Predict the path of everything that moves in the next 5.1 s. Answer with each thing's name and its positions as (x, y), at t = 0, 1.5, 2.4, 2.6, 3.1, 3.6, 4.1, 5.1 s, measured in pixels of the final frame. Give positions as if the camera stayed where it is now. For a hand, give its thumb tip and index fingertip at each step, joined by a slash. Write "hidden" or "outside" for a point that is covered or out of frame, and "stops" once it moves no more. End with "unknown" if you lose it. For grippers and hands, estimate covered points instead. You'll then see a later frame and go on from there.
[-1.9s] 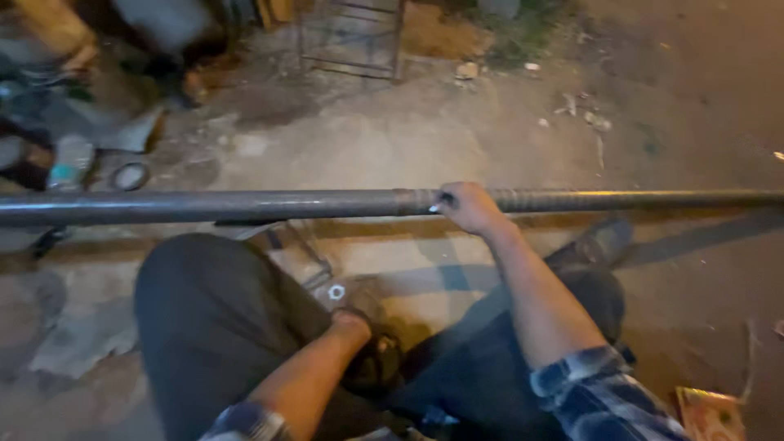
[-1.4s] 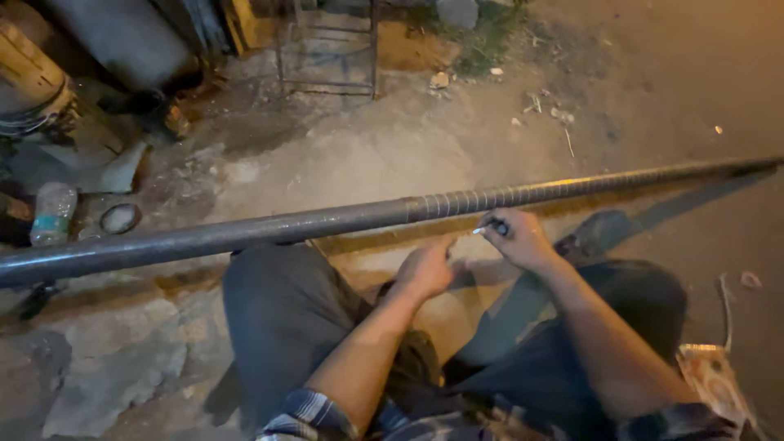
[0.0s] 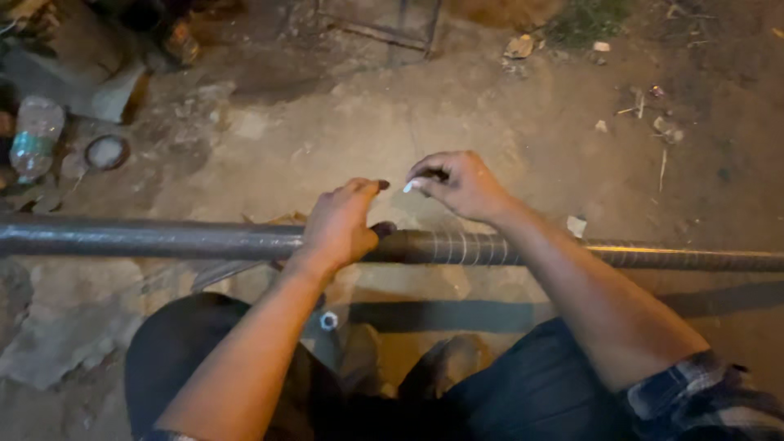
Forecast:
long metal pipe with white ring marks: (392, 245) (391, 258) (394, 258) (390, 258) (389, 257) (391, 257) (392, 257) (398, 261)
small white chalk piece: (409, 186) (414, 240) hidden hidden hidden hidden hidden hidden
left hand: (390, 226)/(388, 186) (372, 280)/(379, 243) (371, 278)/(376, 240) (365, 284)/(367, 248) (364, 276)/(369, 244) (365, 263)/(372, 235) (364, 274)/(370, 246) (376, 279)/(380, 254)
right hand: (417, 188)/(412, 182) (416, 240)/(413, 235) (413, 244)/(410, 239) (414, 244)/(412, 240) (418, 242)/(415, 237) (418, 245)/(415, 239) (420, 244)/(417, 239) (422, 255)/(420, 243)

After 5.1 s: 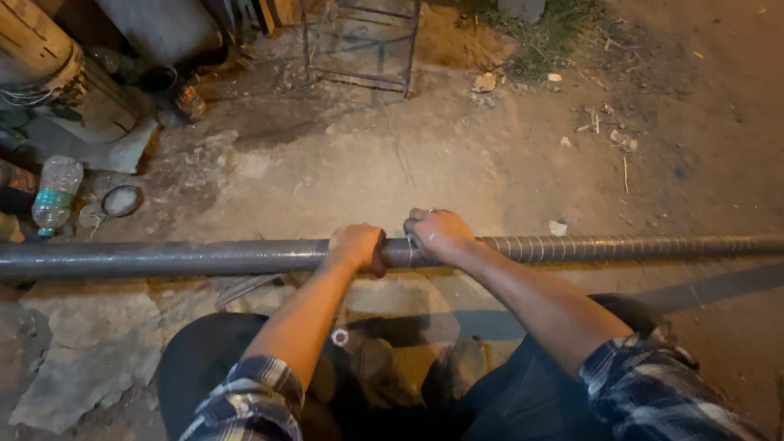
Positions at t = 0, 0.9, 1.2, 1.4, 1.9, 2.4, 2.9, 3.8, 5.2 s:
long metal pipe with white ring marks: (394, 252) (396, 254) (396, 254) (396, 253) (396, 254) (398, 259) (400, 256) (404, 258) (409, 264)
left hand: (376, 273)/(378, 250) (377, 254)/(380, 242) (378, 252)/(381, 241) (378, 253)/(380, 240) (380, 257)/(384, 241) (376, 276)/(380, 257) (382, 258)/(386, 243) (389, 279)/(385, 251) (390, 262)/(392, 250)

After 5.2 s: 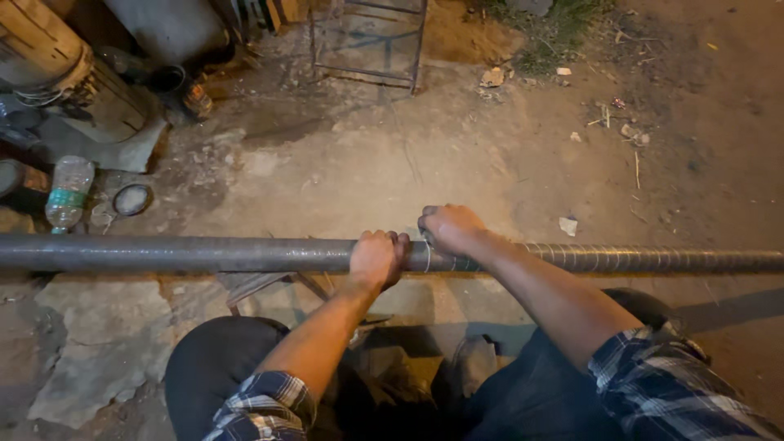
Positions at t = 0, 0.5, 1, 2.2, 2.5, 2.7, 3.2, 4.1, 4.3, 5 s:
long metal pipe with white ring marks: (415, 256) (414, 256) (419, 258) (434, 260) (435, 260) (432, 259) (424, 248) stops
small white chalk piece: hidden hidden (432, 212) (508, 228) (509, 227) (507, 222) (497, 215) (465, 210) stops
left hand: (396, 254)/(398, 242) (394, 271)/(396, 252) (395, 262)/(401, 246) (408, 287)/(406, 250) (404, 278)/(403, 254) (401, 279)/(401, 256) (400, 270)/(395, 247) (418, 270)/(414, 239) (413, 259)/(414, 242) (410, 261)/(408, 245)
right hand: (435, 237)/(428, 234) (434, 246)/(429, 238) (438, 206)/(434, 206) (486, 282)/(486, 256) (485, 281)/(486, 258) (483, 280)/(485, 255) (478, 260)/(466, 228) (440, 257)/(429, 224) (441, 253)/(434, 234) (446, 249)/(444, 246)

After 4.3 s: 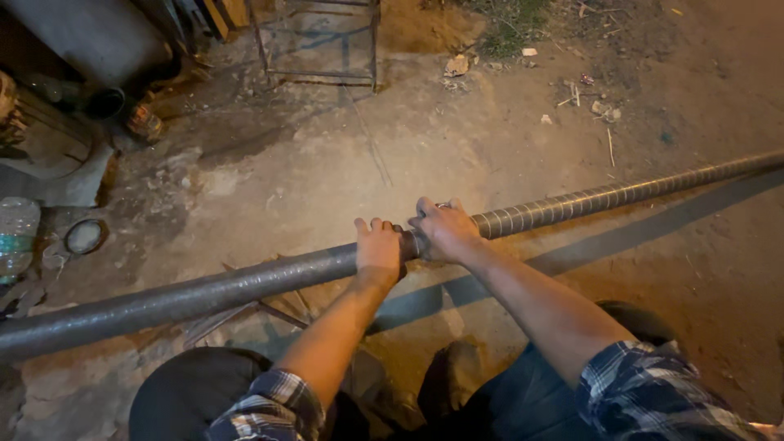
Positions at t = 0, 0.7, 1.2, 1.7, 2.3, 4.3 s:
long metal pipe with white ring marks: (408, 245) (410, 244) (390, 244) (392, 241) (397, 241) (390, 238)
left hand: (395, 258)/(394, 240) (392, 260)/(389, 245) (372, 276)/(361, 238) (380, 260)/(375, 236) (389, 267)/(384, 231) (392, 260)/(383, 226)
right hand: (422, 249)/(412, 231) (427, 244)/(425, 241) (428, 241)/(423, 235) (429, 247)/(423, 231) (427, 243)/(421, 228) outside

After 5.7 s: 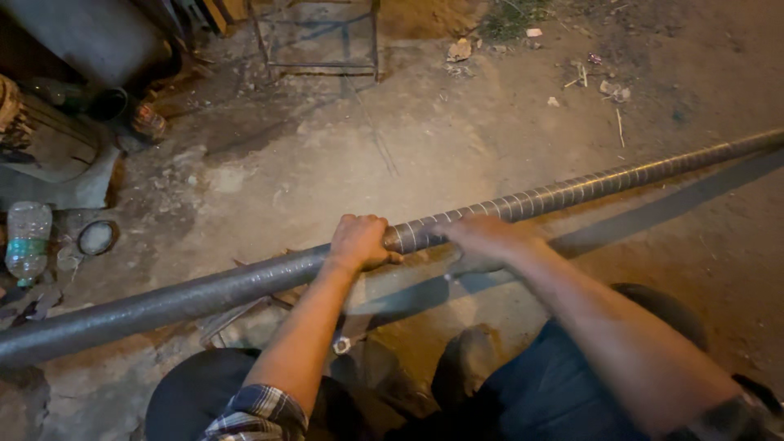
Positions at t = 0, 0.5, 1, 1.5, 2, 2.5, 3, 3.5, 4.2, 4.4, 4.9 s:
long metal pipe with white ring marks: (402, 238) (403, 238) (400, 240) (397, 241) (392, 242) (391, 242) (391, 242) (392, 243) (389, 243) stops
small white chalk piece: (448, 278) (445, 284) (443, 289) (439, 291) (433, 293) stops
left hand: (402, 262)/(382, 236) (387, 260)/(384, 237) (394, 267)/(380, 241) (392, 261)/(380, 243) (383, 268)/(376, 236) (384, 266)/(375, 243) (381, 268)/(375, 239) (383, 274)/(386, 221) (382, 267)/(376, 228) (382, 262)/(375, 235) (389, 263)/(370, 239)
right hand: (450, 280)/(428, 232) (443, 287)/(413, 224) (445, 291)/(410, 227) (442, 292)/(409, 226) (438, 293)/(404, 228) (436, 294)/(402, 228) stops

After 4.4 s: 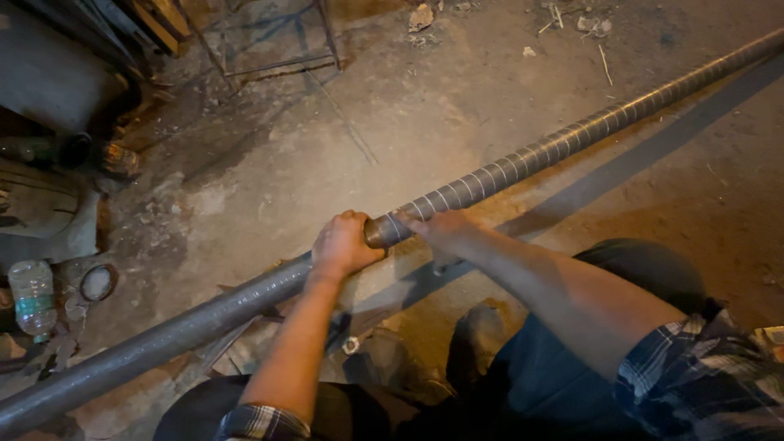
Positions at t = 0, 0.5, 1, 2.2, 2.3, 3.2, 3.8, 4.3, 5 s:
long metal pipe with white ring marks: (385, 229) (382, 229) (382, 231) (379, 230) (378, 231) (366, 242) (361, 248) (362, 243) (376, 232)
small white chalk piece: (439, 272) (437, 272) (437, 272) (435, 275) (434, 275) (410, 239) hidden hidden hidden
left hand: (381, 250)/(369, 225) (388, 250)/(366, 230) (385, 254)/(370, 225) (385, 253)/(366, 229) (384, 253)/(367, 229) (355, 275)/(351, 253) (356, 275)/(354, 247) (368, 269)/(358, 232) (380, 255)/(370, 221)
right hand: (440, 273)/(392, 212) (438, 273)/(395, 211) (439, 273)/(394, 212) (439, 274)/(397, 214) (439, 272)/(394, 214) (416, 238)/(399, 199) (421, 225)/(415, 221) (422, 224)/(409, 222) (456, 207)/(443, 209)

